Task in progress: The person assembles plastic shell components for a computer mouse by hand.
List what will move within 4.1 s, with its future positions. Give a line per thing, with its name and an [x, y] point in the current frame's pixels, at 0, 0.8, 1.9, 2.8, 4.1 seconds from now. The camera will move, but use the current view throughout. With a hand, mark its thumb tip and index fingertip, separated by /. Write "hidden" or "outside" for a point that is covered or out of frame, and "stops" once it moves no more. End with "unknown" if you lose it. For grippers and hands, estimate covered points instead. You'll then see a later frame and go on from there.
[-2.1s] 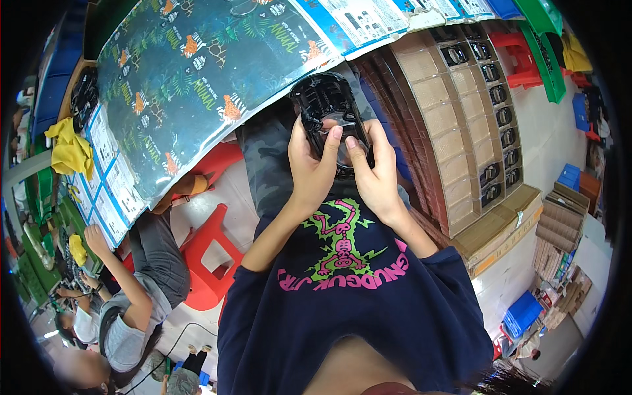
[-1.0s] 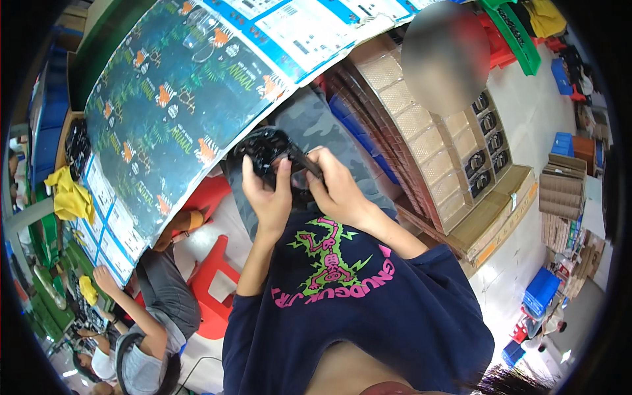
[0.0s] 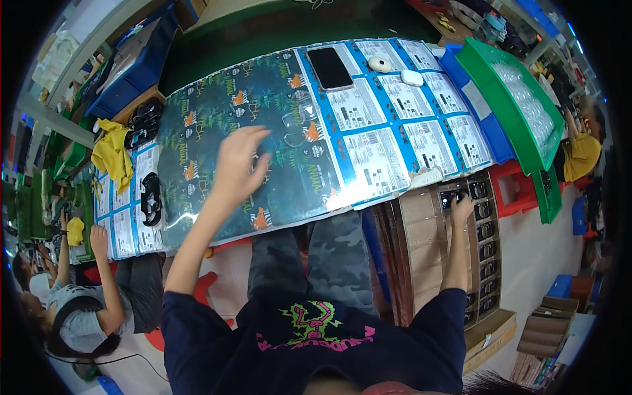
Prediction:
black plastic shell: [452, 197] [367, 310] [279, 328] [266, 284] [243, 279]
clear plastic window insert: [295, 128] [309, 301] [290, 324] [281, 289] [273, 283]
left hand: [262, 153]/[261, 133] [282, 311]/[283, 302] [295, 343]/[296, 342] [280, 310]/[283, 307] [261, 272]/[253, 258]
right hand: [455, 197]/[464, 194] [373, 266]/[357, 261] [295, 278]/[277, 302] [297, 256]/[273, 268] [273, 279]/[274, 273]

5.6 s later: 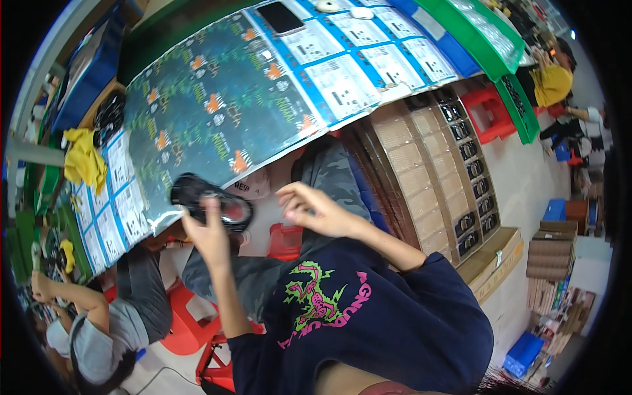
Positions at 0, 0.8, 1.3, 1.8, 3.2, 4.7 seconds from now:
black plastic shell: [211, 202] [123, 187] [123, 187] [123, 187] [123, 187] hidden
black plastic shell: [418, 101] [418, 101] [423, 104] [349, 185] [283, 203] [270, 218]
clear plastic window insert: hidden [255, 48] [252, 57] [213, 99] [276, 222] [275, 239]
left hand: [209, 199]/[194, 192] [191, 130]/[189, 118] [264, 57]/[250, 61] [226, 112]/[230, 94] [296, 247]/[296, 236] [274, 221]/[264, 212]
right hand: [291, 212]/[285, 195] [413, 109]/[423, 102] [426, 106]/[438, 100] [361, 180]/[363, 166] [306, 189]/[282, 200] [285, 216]/[275, 206]

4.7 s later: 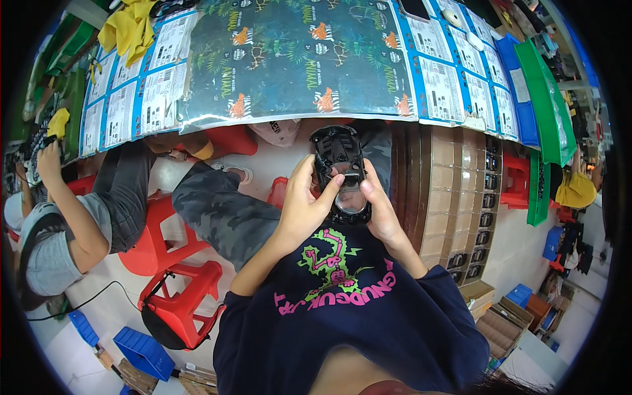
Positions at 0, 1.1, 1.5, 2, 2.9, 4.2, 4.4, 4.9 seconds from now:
black plastic shell: [341, 171] [324, 158] [189, 93] [181, 82] stops
black plastic shell: [457, 261] [457, 261] [457, 261] [457, 261] [476, 248] [382, 107] [378, 109] [374, 118]
clear plastic window insert: [349, 195] [338, 173] [197, 106] hidden hidden hidden hidden hidden
clear plastic window insert: hidden hidden hidden hidden [346, 44] [324, 75] [385, 114] [387, 129]
left hand: [340, 175]/[332, 162] [321, 153]/[315, 141] [187, 92]/[177, 92] [339, 18]/outside [338, 69]/[341, 52] [327, 92]/[326, 80] [370, 144]/[383, 133] [380, 157]/[389, 146]
right hand: [362, 177]/[347, 161] [338, 184]/[337, 153] [385, 131]/[381, 120] [444, 199]/[451, 194] [475, 234]/[482, 242] [366, 134]/[407, 109] [363, 136]/[402, 112] [366, 145]/[403, 126]

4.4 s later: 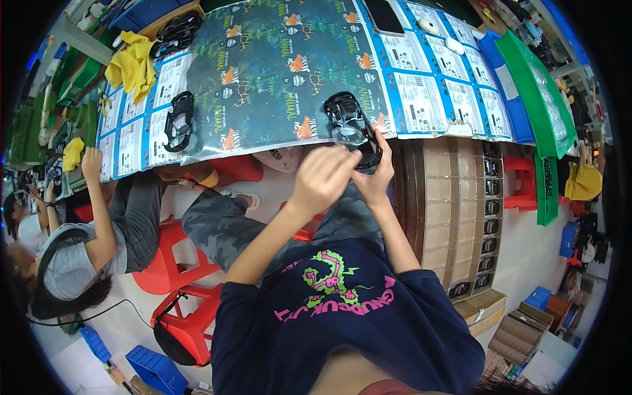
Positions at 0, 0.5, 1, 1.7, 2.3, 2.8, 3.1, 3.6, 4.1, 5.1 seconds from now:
black plastic shell: [353, 130] [346, 141] [339, 143] [333, 150] [310, 160] [319, 169] [315, 172] [319, 172] [318, 173] [273, 139]
clear plastic window insert: [349, 136] [350, 149] [348, 157] [346, 166] [320, 179] [330, 189] [329, 191] [330, 190] [330, 191] [275, 157]
left hand: [347, 165]/[356, 153] [357, 175]/[361, 165] [352, 189]/[359, 178] [368, 198]/[349, 162] [316, 157]/[313, 143] [327, 166]/[323, 152] [323, 167]/[320, 152] [323, 171]/[318, 153] [325, 173]/[320, 159] [264, 139]/[250, 125]
right hand: [345, 158]/[379, 130] [346, 166]/[377, 144] [343, 171]/[373, 147] [333, 186]/[373, 157] [318, 204]/[351, 155] [336, 177]/[334, 162] [339, 175]/[338, 162] [335, 184]/[338, 163] [337, 183]/[338, 176] [397, 144]/[427, 114]

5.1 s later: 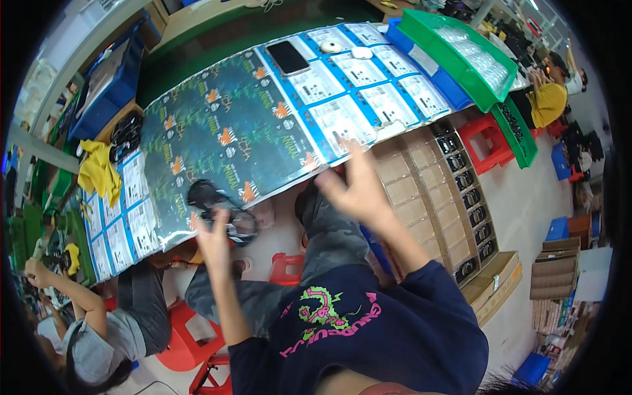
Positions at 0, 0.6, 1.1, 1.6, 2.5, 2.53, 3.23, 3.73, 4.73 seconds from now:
black plastic shell: [221, 210] [144, 210] [146, 208] [146, 208] [146, 208] [146, 208] [146, 208] hidden hidden
green plastic tray: [462, 54] [463, 59] [438, 74] [432, 85] [424, 85] stops
white liner sheet with clear plastic parts: [474, 54] [474, 54] [443, 75] [433, 84] [410, 87] [408, 87] [413, 89] [402, 84] [393, 85]
left hand: [220, 210]/[207, 201] [129, 208]/[111, 209] [391, 130]/[365, 115] [387, 132]/[359, 108] [361, 128]/[343, 98] [361, 128]/[342, 98] [361, 127]/[342, 101] [362, 129]/[343, 104] [362, 113]/[358, 92]
right hand: [324, 175]/[341, 136] [466, 83]/[474, 85] [417, 133]/[418, 126] [486, 78]/[484, 70] [496, 88]/[503, 88] [495, 88]/[503, 87] [462, 83]/[461, 77] [438, 81]/[445, 73] [408, 114]/[403, 105]

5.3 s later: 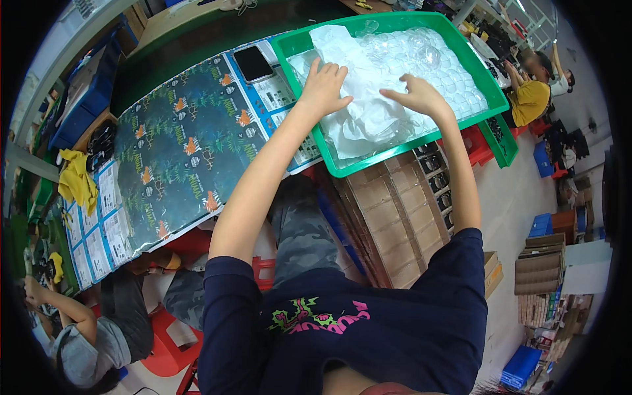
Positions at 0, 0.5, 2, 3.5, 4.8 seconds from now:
white liner sheet with clear plastic parts: [357, 91] [351, 96] [347, 99] [373, 76] [174, 126]
left hand: [350, 99]/[345, 71] [331, 103]/[349, 64] [331, 95]/[355, 64] [347, 64]/[356, 53] [149, 145]/[149, 126]
right hand: [383, 92]/[398, 83] [369, 116]/[387, 89] [353, 127]/[368, 78] [409, 77]/[414, 55] [201, 118]/[195, 96]

